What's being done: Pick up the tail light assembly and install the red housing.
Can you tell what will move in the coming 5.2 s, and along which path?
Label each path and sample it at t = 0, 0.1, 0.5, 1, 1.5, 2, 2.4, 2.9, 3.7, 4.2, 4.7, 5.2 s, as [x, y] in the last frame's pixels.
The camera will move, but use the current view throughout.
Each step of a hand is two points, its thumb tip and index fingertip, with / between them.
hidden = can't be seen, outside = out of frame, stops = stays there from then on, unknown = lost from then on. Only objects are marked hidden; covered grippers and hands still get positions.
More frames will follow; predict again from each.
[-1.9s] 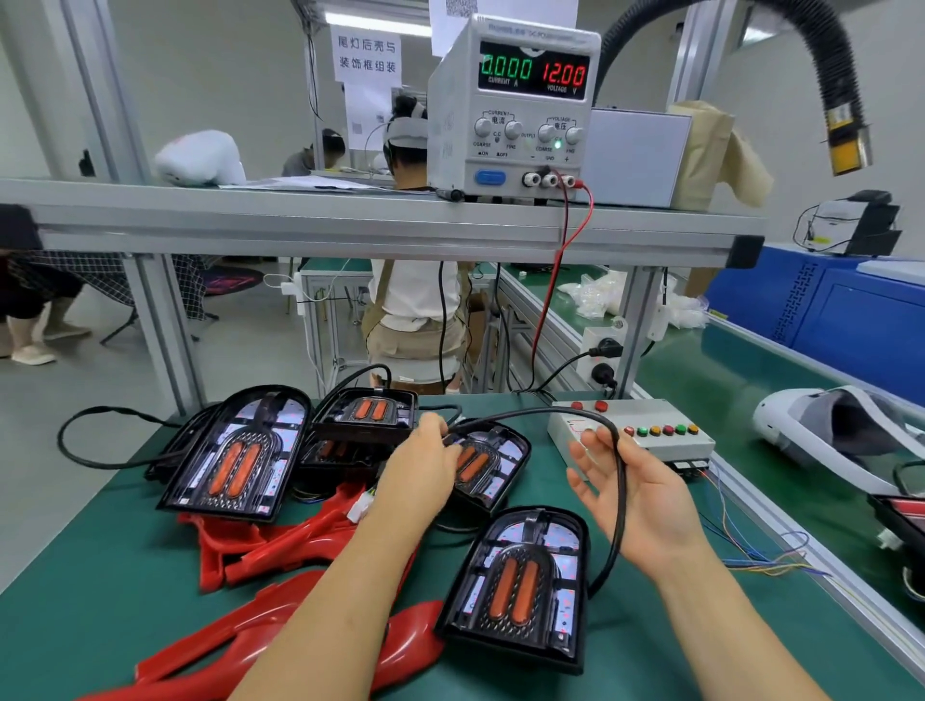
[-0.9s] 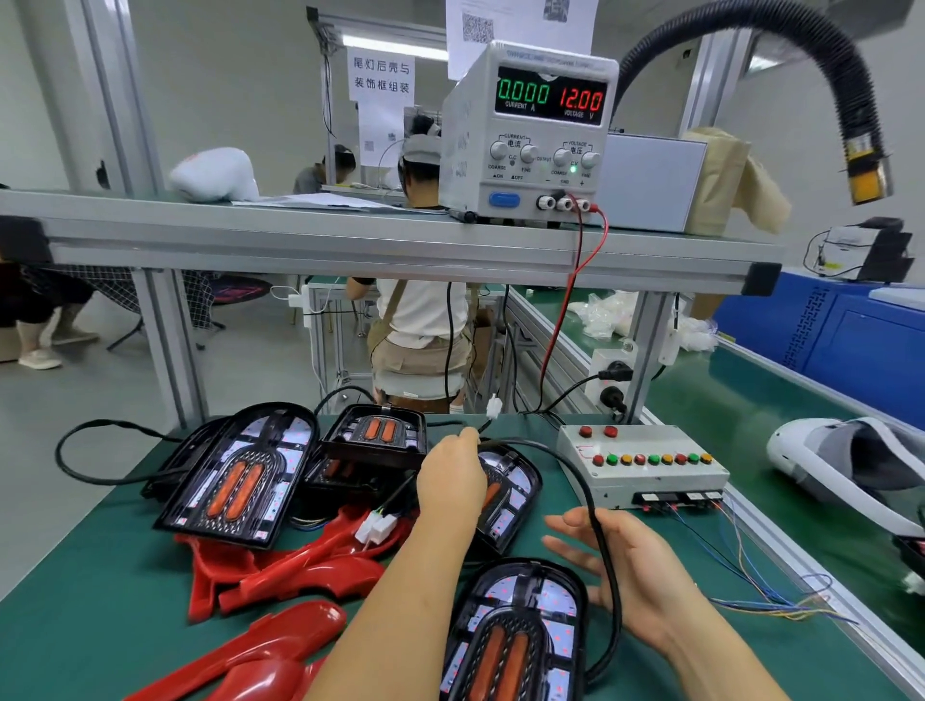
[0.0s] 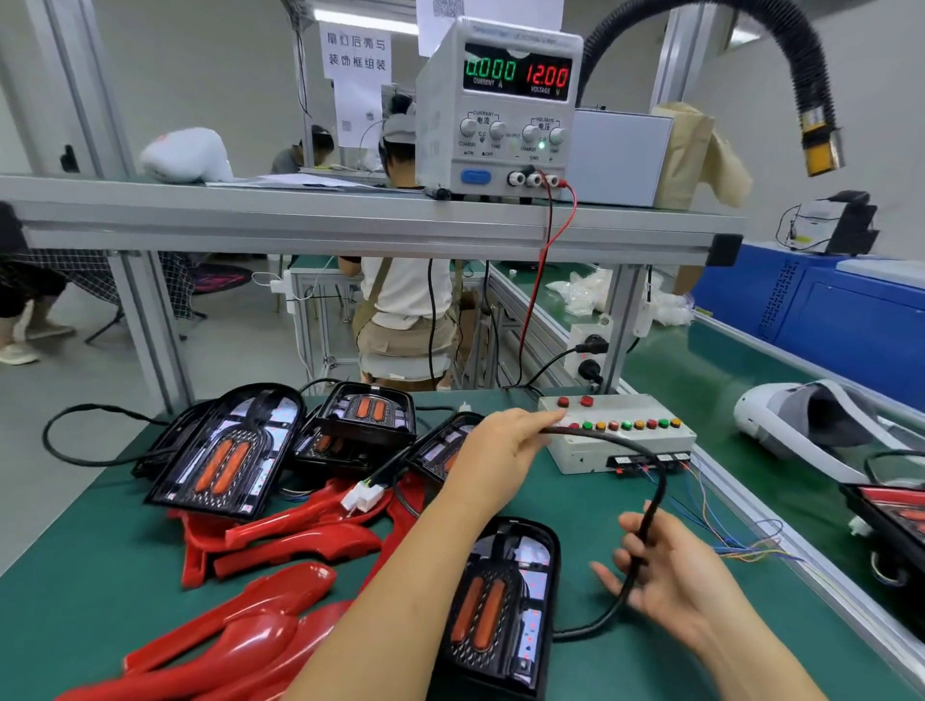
black tail light assembly with cable: [494, 607] [496, 606] [514, 593] [549, 659] [528, 690] [522, 666] [524, 679] [516, 662] [511, 670] [510, 672] [515, 675] [511, 660]
curved red housing piece: [369, 653] [369, 653] [369, 653] [369, 653] [384, 660] [366, 655] [474, 677] outside outside outside outside outside
left hand: [540, 434]/[558, 408] [553, 451]/[571, 420] [597, 646]/[510, 528] outside [418, 634]/[416, 593] [384, 624]/[365, 599] [473, 650]/[464, 617] outside outside outside outside/[401, 631] outside/[436, 637]
right hand: [635, 509]/[616, 524] [655, 516]/[625, 536] [728, 542]/[670, 564] [697, 576]/[717, 636] [586, 618]/[604, 655] [595, 597]/[601, 646] [600, 602]/[589, 633] [614, 613]/[580, 638] [597, 687]/[572, 626] outside/[567, 623] [591, 688]/[569, 618] [599, 659]/[569, 602]

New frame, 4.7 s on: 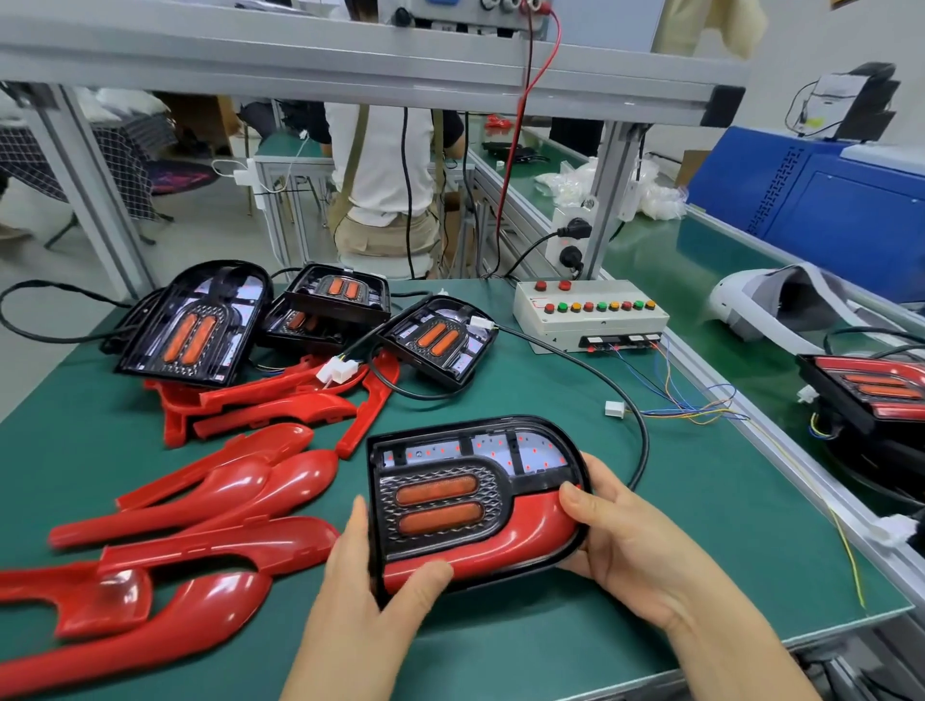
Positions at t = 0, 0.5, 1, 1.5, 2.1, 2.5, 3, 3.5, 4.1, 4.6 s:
black tail light assembly with cable: [474, 502] [471, 489] [481, 483] [481, 477] [488, 513] [487, 515] [486, 518] stops
curved red housing piece: [499, 546] [495, 534] [505, 526] [509, 519] [522, 547] [521, 546] [519, 548] stops
curved red housing piece: [263, 387] [263, 387] [263, 387] [263, 387] [263, 387] [263, 387] [283, 373] [336, 339] [502, 448] [504, 451]
left hand: [438, 559]/[371, 470] [418, 540]/[403, 473] [416, 531]/[405, 460] [428, 546]/[423, 475] [195, 440]/[200, 441] [238, 429]/[217, 441] [280, 371]/[272, 360] [324, 340]/[342, 312] [478, 469]/[475, 441] [486, 450]/[479, 441]
right hand: [540, 505]/[528, 461] [549, 484]/[528, 447] [570, 456]/[530, 445] [567, 434]/[523, 433] [550, 427]/[519, 459] [554, 430]/[521, 460] [550, 429]/[516, 453] [550, 432]/[515, 453] [567, 424]/[516, 452] [545, 440]/[520, 447]

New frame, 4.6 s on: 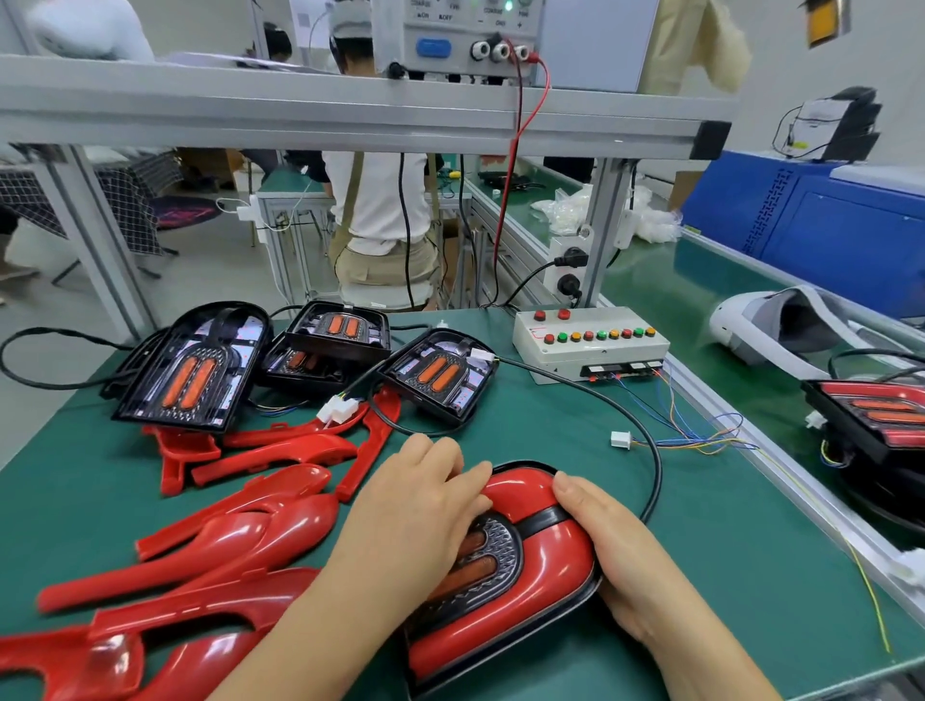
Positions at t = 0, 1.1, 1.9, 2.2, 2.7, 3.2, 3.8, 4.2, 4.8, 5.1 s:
curved red housing piece: [529, 604] [533, 602] [538, 603] [532, 597] [532, 597] [534, 600] [544, 608] stops
curved red housing piece: [507, 494] [487, 494] [505, 486] [504, 486] [502, 491] [486, 497] [472, 511] [488, 507] [499, 505] [499, 505]
left hand: [490, 495]/[482, 483] [502, 452]/[497, 481] [511, 497]/[483, 478] [509, 499]/[489, 486] [508, 499]/[485, 489] [501, 453]/[496, 470] [505, 465]/[510, 499] [514, 460]/[499, 497] [470, 493]/[499, 453] [466, 491]/[494, 452]
right hand: [550, 481]/[525, 486] [552, 477]/[527, 485] [553, 476]/[526, 486] [566, 462]/[525, 493] [558, 476]/[529, 488] stops

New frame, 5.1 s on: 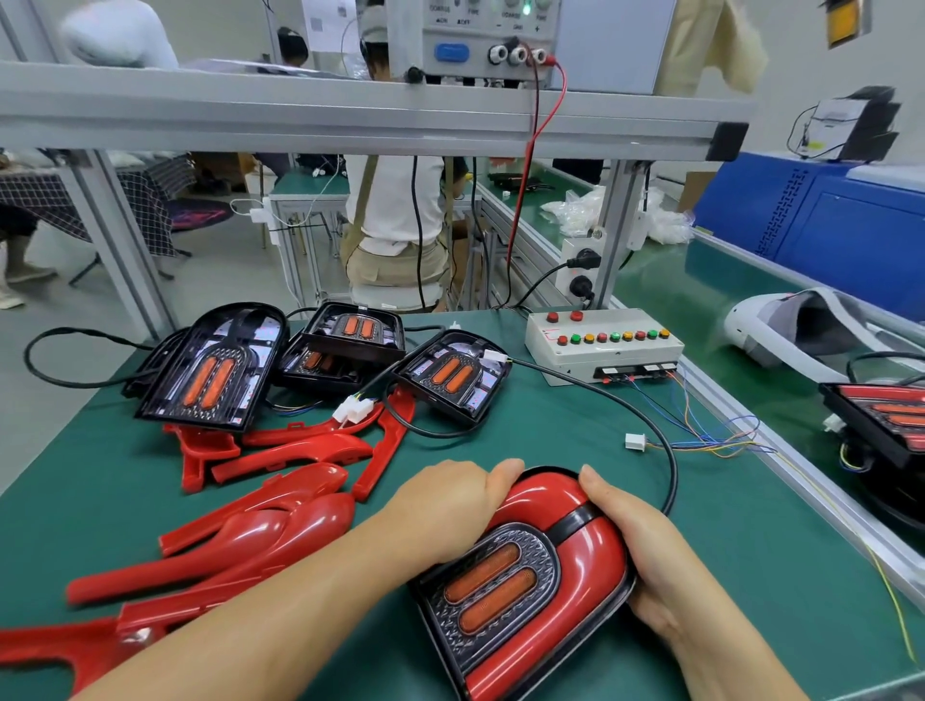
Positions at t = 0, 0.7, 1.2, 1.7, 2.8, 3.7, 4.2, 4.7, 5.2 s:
black tail light assembly with cable: [519, 581] [521, 583] [522, 584] [523, 583] [527, 561] [530, 555] [531, 555] [546, 548] [550, 556]
curved red housing piece: [567, 610] [570, 613] [569, 615] [572, 614] [577, 597] [572, 586] [574, 586] [589, 582] [594, 589]
curved red housing piece: [515, 506] [521, 508] [522, 512] [521, 508] [533, 497] [530, 484] [528, 488] [514, 489] [511, 497]
left hand: [482, 491]/[509, 453] [469, 498]/[514, 444] [490, 495]/[526, 453] [478, 496]/[516, 446] [515, 460]/[532, 443] [515, 426]/[497, 496] [485, 413]/[496, 423] [487, 509]/[492, 517] [504, 501]/[498, 508]
right hand: [574, 475]/[542, 494] [568, 482]/[541, 495] [565, 490]/[542, 489] [547, 485]/[532, 488] [556, 476]/[545, 457] [550, 478]/[543, 445] [502, 455]/[530, 460] [531, 458]/[545, 462] [502, 487]/[512, 493]

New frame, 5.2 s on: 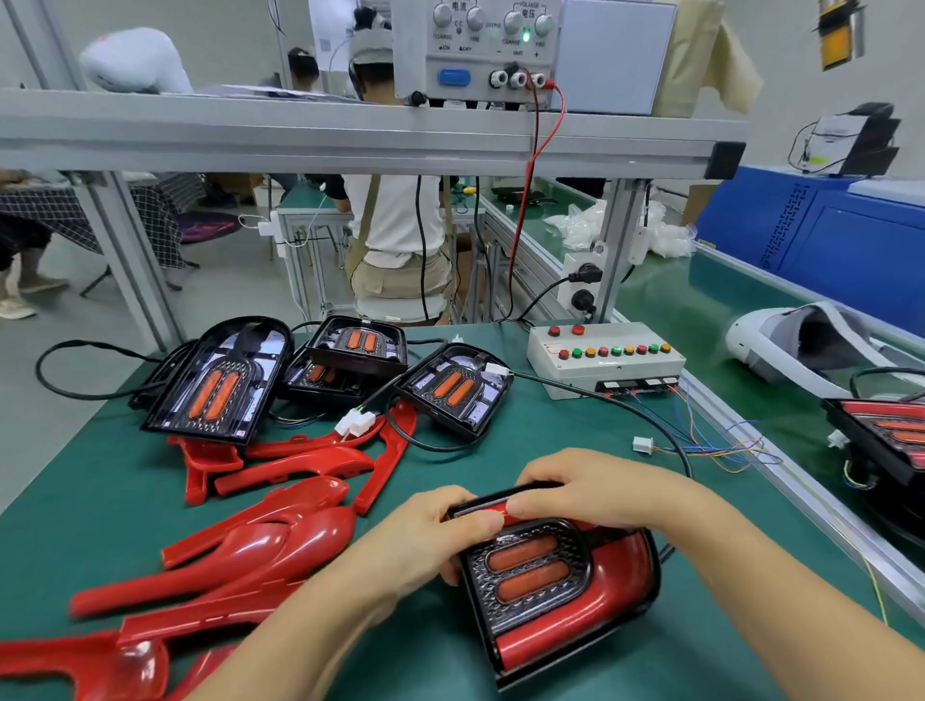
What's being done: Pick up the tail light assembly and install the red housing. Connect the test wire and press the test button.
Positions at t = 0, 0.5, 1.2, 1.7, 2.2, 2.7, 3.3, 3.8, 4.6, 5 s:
black tail light assembly with cable: [549, 572] [551, 568] [554, 547] [549, 549] [540, 533] [531, 526] [541, 523] stops
curved red housing piece: [593, 607] [589, 600] [598, 571] [592, 572] [586, 529] [576, 523] stops
curved red housing piece: [506, 515] [507, 508] [537, 495] [533, 485] [516, 497] [513, 489] [547, 460] stops
colored test wires with white connector: [649, 447] [649, 447] [649, 447] [649, 447] [649, 447] [649, 447] [649, 447] [649, 447] [664, 426] [690, 368]
left hand: [503, 516]/[497, 523] [497, 493]/[487, 528] [514, 489]/[511, 460] [476, 495]/[488, 449] [490, 486]/[491, 438] [496, 437]/[475, 484] [510, 417]/[484, 443] [596, 404]/[593, 417] [590, 391]/[594, 398] [620, 409]/[620, 411]
right hand: [502, 502]/[513, 508] [497, 499]/[508, 504] [518, 435]/[542, 468] [522, 423]/[526, 436] [555, 403]/[538, 432] [610, 418]/[599, 414] [590, 389]/[593, 396] [641, 441]/[638, 438] [655, 430]/[649, 432] [673, 387]/[664, 394]

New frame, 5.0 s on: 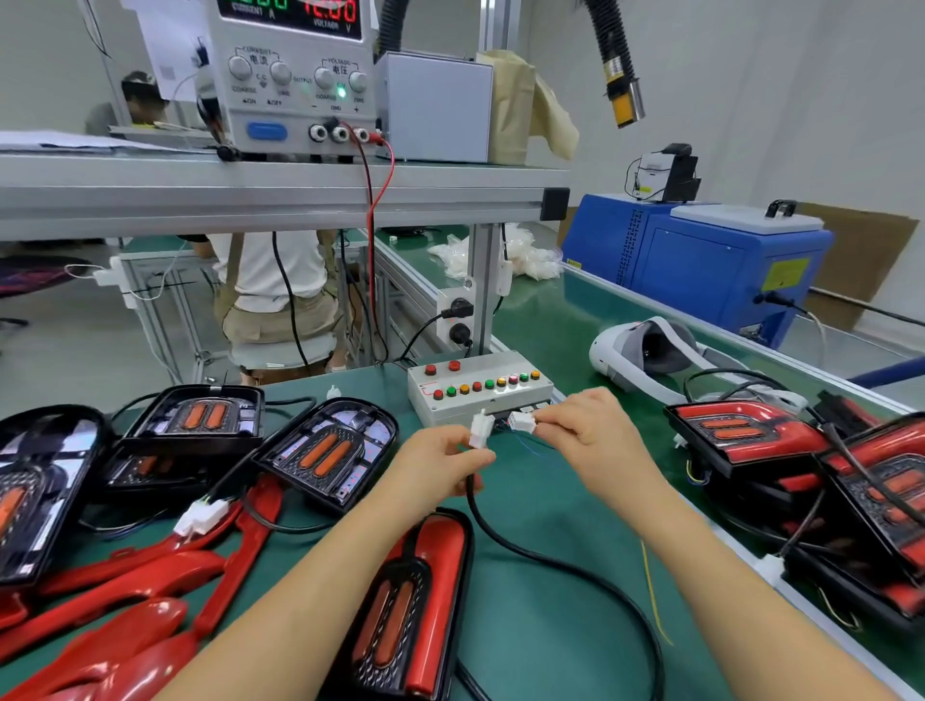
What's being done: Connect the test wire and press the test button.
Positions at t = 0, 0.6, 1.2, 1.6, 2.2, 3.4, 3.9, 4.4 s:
black tail light assembly with cable: [400, 610] [400, 610] [400, 610] [400, 610] [419, 619] [460, 537] [458, 530] [447, 530]
curved red housing piece: [438, 595] [438, 595] [438, 595] [438, 595] [469, 613] [499, 531] [499, 523] [485, 511]
curved red housing piece: [393, 549] [393, 549] [393, 549] [393, 549] [379, 585] [431, 495] [419, 525] [409, 534]
colored test wires with white connector: [525, 422] [530, 429] [525, 449] [571, 449] [563, 444] stops
left hand: [489, 453]/[487, 457] [505, 466]/[502, 468] [514, 458]/[486, 481] [399, 450]/[403, 447] [392, 557]/[395, 597] unknown
right hand: [533, 423]/[527, 432] [548, 431]/[542, 422] [538, 445]/[539, 454] [572, 440]/[567, 440] [468, 528]/[472, 509] [475, 474]/[483, 451] [480, 466]/[477, 461] [482, 486]/[474, 505]

